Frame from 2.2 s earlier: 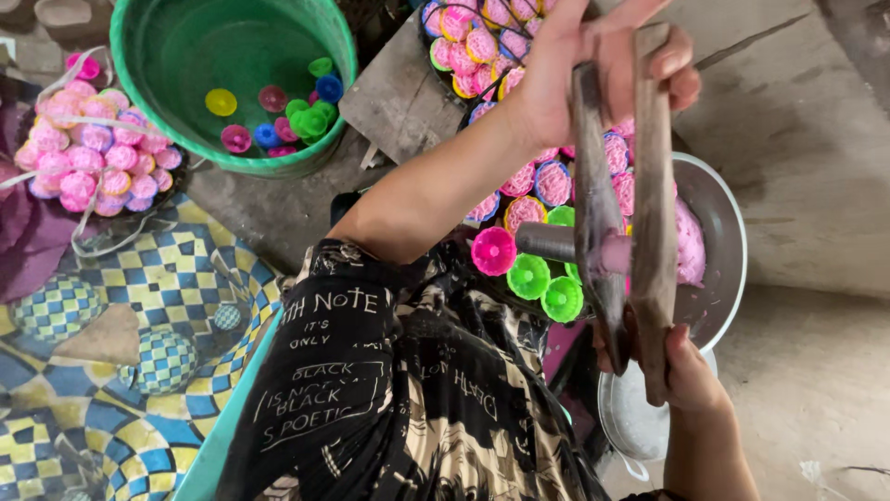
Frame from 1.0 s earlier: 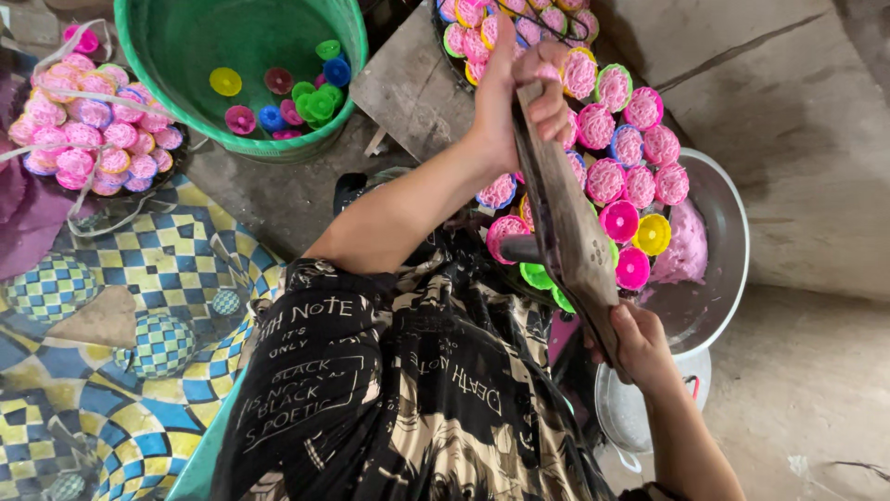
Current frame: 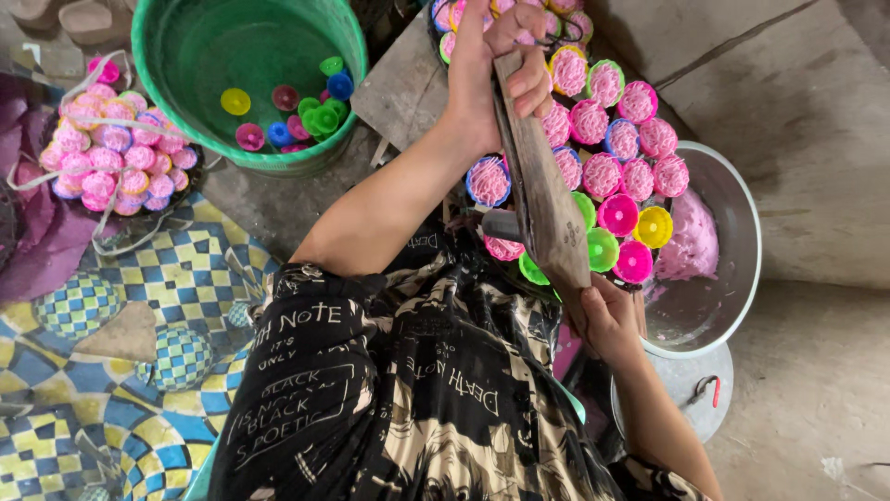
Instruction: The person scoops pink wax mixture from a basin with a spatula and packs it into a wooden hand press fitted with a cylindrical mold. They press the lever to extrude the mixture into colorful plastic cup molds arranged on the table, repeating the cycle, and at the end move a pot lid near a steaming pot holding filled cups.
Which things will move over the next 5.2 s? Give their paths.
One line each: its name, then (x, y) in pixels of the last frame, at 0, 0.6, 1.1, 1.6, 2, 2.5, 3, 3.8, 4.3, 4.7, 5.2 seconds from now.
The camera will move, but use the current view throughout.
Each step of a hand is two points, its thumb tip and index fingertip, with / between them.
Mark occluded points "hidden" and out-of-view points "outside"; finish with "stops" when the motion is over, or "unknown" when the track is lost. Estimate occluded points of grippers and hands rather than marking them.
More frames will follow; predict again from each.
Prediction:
wooden press handle with metal cylinder: (531, 223) (695, 239) (660, 314) (556, 120) outside outside outside outside (544, 82) (664, 242) (672, 256)
wooden press handle with white plunger: (556, 216) (768, 210) (776, 368) (679, 222) (598, 99) (521, 97) (527, 122) (536, 128) (618, 204) (619, 253) (622, 269)
wooden-handled spatula: (640, 315) (640, 315) (640, 315) (640, 315) (640, 315) (618, 284) (652, 249) (611, 264) (691, 285) (869, 368) outside
left hand: outside/(537, 34) (676, 222)/(677, 214) (607, 296)/(610, 287) (577, 169)/(634, 127) (475, 35)/outside outside (421, 24)/outside (435, 33)/(458, 1) (571, 129)/(585, 89) (645, 247)/(651, 234) (655, 254)/(664, 242)
right hand: (587, 288)/(566, 287) (763, 242)/(744, 233) (725, 349)/(740, 335) unknown

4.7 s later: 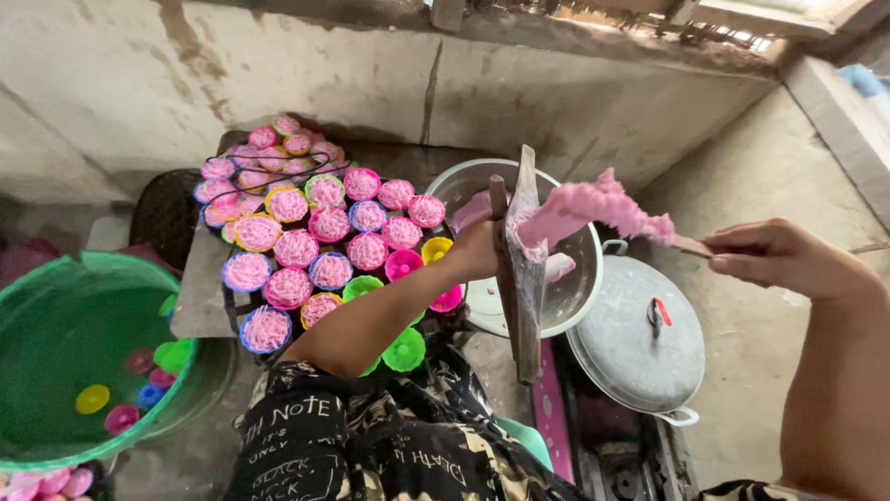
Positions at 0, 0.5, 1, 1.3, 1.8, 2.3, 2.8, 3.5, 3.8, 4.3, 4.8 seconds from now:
wooden press handle with metal cylinder: (526, 239) (540, 244) (531, 224) (539, 232) (507, 215) (525, 233) (507, 195) (514, 206) (513, 204) (498, 196) (382, 157)
wooden press handle with white plunger: (503, 271) (515, 282) (518, 270) (514, 269) (535, 244) (503, 272) (534, 256) (530, 294) (528, 259) (509, 256) (468, 258)
wooden-handled spatula: (674, 239) (652, 229) (706, 209) (653, 218) (691, 210) (649, 218) (676, 203) (612, 241) (629, 220) (607, 227) (595, 261)
left hand: (515, 253)/(514, 240) (526, 253)/(526, 239) (528, 229)/(527, 211) (531, 236)/(527, 216) (503, 216)/(501, 205) (514, 235)/(518, 216) (515, 203)/(512, 191) (506, 205)/(502, 190) (517, 206)/(514, 194) (508, 193)/(517, 188) (426, 189)/(433, 163)
right hand: (710, 265)/(695, 253) (620, 243)/(602, 224) (674, 217)/(684, 195) (594, 232)/(598, 217) (660, 223)/(676, 202) (577, 236)/(595, 223) (657, 225)/(668, 208) (593, 255)/(604, 244) (602, 244)/(614, 229) (595, 250)/(604, 236) (594, 275)/(598, 267)

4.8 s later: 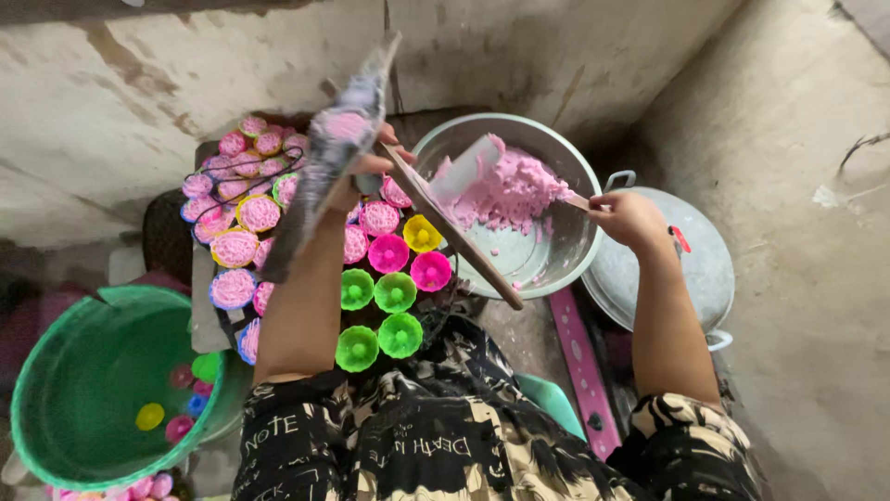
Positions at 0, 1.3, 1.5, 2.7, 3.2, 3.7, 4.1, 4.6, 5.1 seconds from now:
wooden press handle with metal cylinder: (338, 142) (351, 253) (385, 242) (414, 258) (408, 245) (390, 253) (391, 261) (414, 290) (397, 310)
wooden press handle with white plunger: (448, 225) (395, 217) (421, 202) (439, 222) (431, 215) (416, 229) (411, 234) (433, 257) (409, 282)
left hand: (390, 165)/(391, 136) (368, 281)/(359, 256) (390, 276)/(382, 248) (243, 160)/(295, 114) (237, 149)/(284, 120) (240, 155)/(283, 139) (228, 160)/(277, 133) (236, 170)/(283, 143) (224, 223)/(270, 192)
right hand: (588, 214)/(593, 203) (425, 304)/(408, 233) (437, 304)/(439, 217) (513, 239)/(491, 267) (506, 237)/(508, 262) (488, 258)/(491, 265) (500, 268)/(494, 290) (522, 275)/(504, 314) (495, 290)/(501, 325)

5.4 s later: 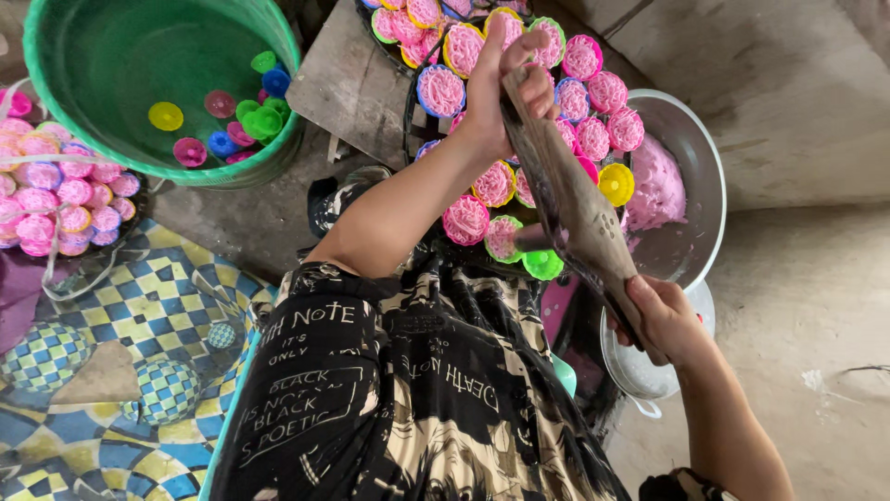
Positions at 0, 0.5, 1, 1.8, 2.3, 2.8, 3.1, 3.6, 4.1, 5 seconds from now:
wooden press handle with metal cylinder: (553, 223) (547, 219) (513, 218) (720, 235) (640, 254) (649, 61) (657, 71) (635, 53) (664, 127) (609, 25)
wooden press handle with white plunger: (587, 220) (579, 212) (541, 210) (810, 209) (709, 315) (691, 281) (702, 258) (708, 262) (764, 225) (657, 125)
wooden-handled spatula: hidden hidden (602, 255) (602, 255) (602, 255) (602, 255) (602, 255) (602, 255) (602, 255) (660, 220)
left hand: (492, 17)/(546, 41) (472, 12)/(528, 44) outside/(506, 19) (673, 222)/(681, 203) (592, 254)/(596, 248) (685, 89)/(682, 97) (694, 76)/(689, 103) (665, 67)/(660, 99) (679, 160)/(710, 132) (612, 86)/(612, 45)
right hand: (631, 277)/(612, 303) (616, 274)/(602, 295) (579, 280)/(560, 276) (776, 213)/(824, 196) (715, 295)/(811, 264) (743, 249)/(811, 226) (749, 219)/(825, 203) (760, 228)/(833, 222) (805, 282)/(825, 278) (652, 214)/(653, 203)

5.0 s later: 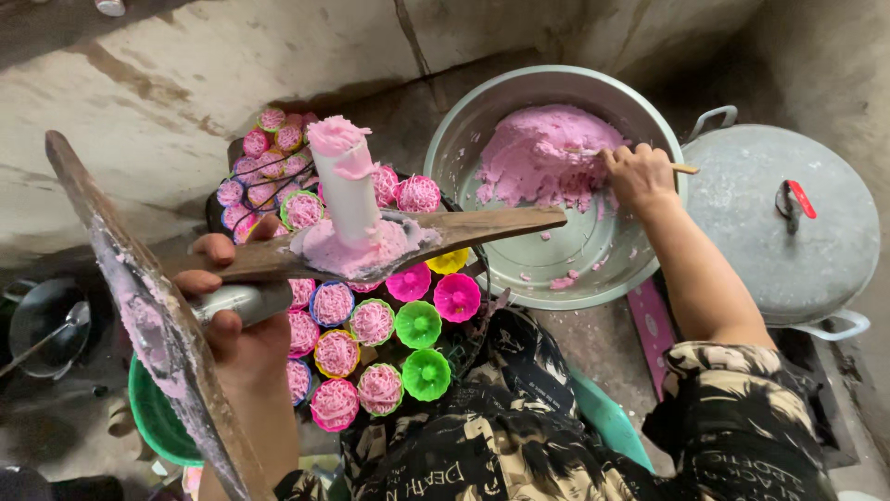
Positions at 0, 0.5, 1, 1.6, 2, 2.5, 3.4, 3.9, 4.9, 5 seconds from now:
wooden press handle with metal cylinder: (153, 320) (144, 342) (164, 397) (180, 365) (185, 349) (165, 367) (177, 370) (180, 373) (204, 415) (278, 367)
wooden press handle with white plunger: (369, 244) (362, 264) (373, 298) (377, 285) (381, 285) (371, 297) (377, 301) (389, 305) (389, 351) (419, 341)
wooden-handled spatula: (626, 159) (588, 201) (627, 234) (621, 250) (640, 254) (596, 271) (640, 245) (624, 250) (622, 230) (650, 220)
left hand: (233, 323)/(215, 286) (227, 345)/(202, 312) (230, 381)/(204, 348) (246, 352)/(220, 320) (260, 349)/(227, 320) (250, 362)/(215, 337) (256, 365)/(227, 338) (271, 373)/(235, 350) (290, 384)/(275, 349) (346, 344)/(337, 312)
right hand: (609, 163)/(603, 149) (589, 201)/(563, 189) (634, 233)/(627, 242) (632, 251)/(617, 256) (644, 257)/(648, 258) (602, 267)/(605, 268) (648, 240)/(656, 247) (627, 251)/(630, 258) (638, 241)/(641, 242) (676, 234)/(667, 236)

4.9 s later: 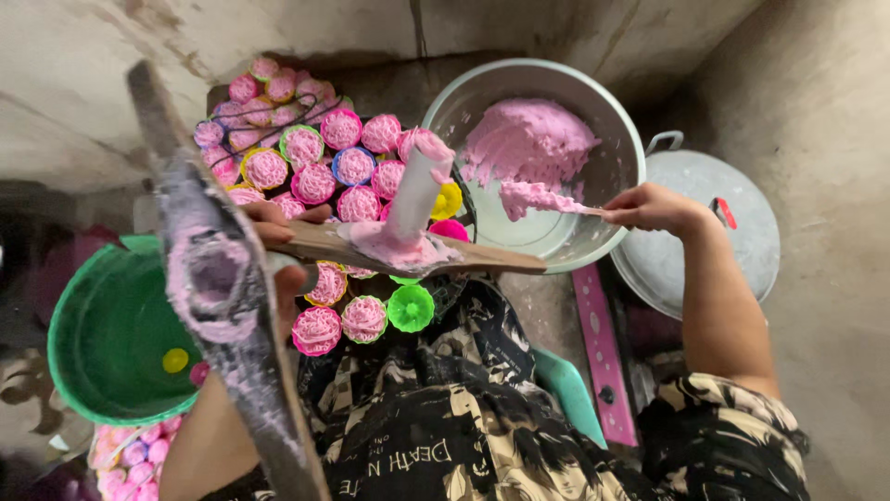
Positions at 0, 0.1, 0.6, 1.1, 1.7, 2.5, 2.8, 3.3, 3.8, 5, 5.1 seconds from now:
wooden press handle with metal cylinder: (220, 278) (285, 260) (515, 224) (507, 220) (519, 220) (503, 211) (530, 233) (527, 213) (527, 224) (487, 156) (505, 179)
wooden press handle with white plunger: (403, 248) (424, 253) (498, 281) (485, 269) (496, 272) (499, 259) (504, 281) (502, 271) (500, 279) (524, 276) (530, 239)
wooden-handled spatula: (591, 210) (617, 199) (661, 234) (634, 263) (715, 245) (716, 248) (680, 230) (727, 201) (653, 239) (575, 261) (607, 209)
left hand: (307, 263)/(294, 230) (356, 246)/(349, 217) (509, 230)/(499, 208) (487, 211)/(489, 198) (495, 218)/(492, 203) (484, 202)/(487, 192) (508, 227)/(507, 212) (505, 209)/(502, 186) (498, 227)/(502, 203) (488, 168)/(473, 129) (499, 178)/(492, 141)
right hand: (605, 219)/(606, 223) (639, 209)/(629, 214) (687, 255)/(682, 218) (619, 261)/(581, 231) (719, 270)/(725, 227) (713, 250)/(724, 218) (629, 239)/(627, 230) (732, 205)/(749, 187) (608, 250)/(587, 234) (594, 263)/(607, 243) (607, 235)/(626, 218)

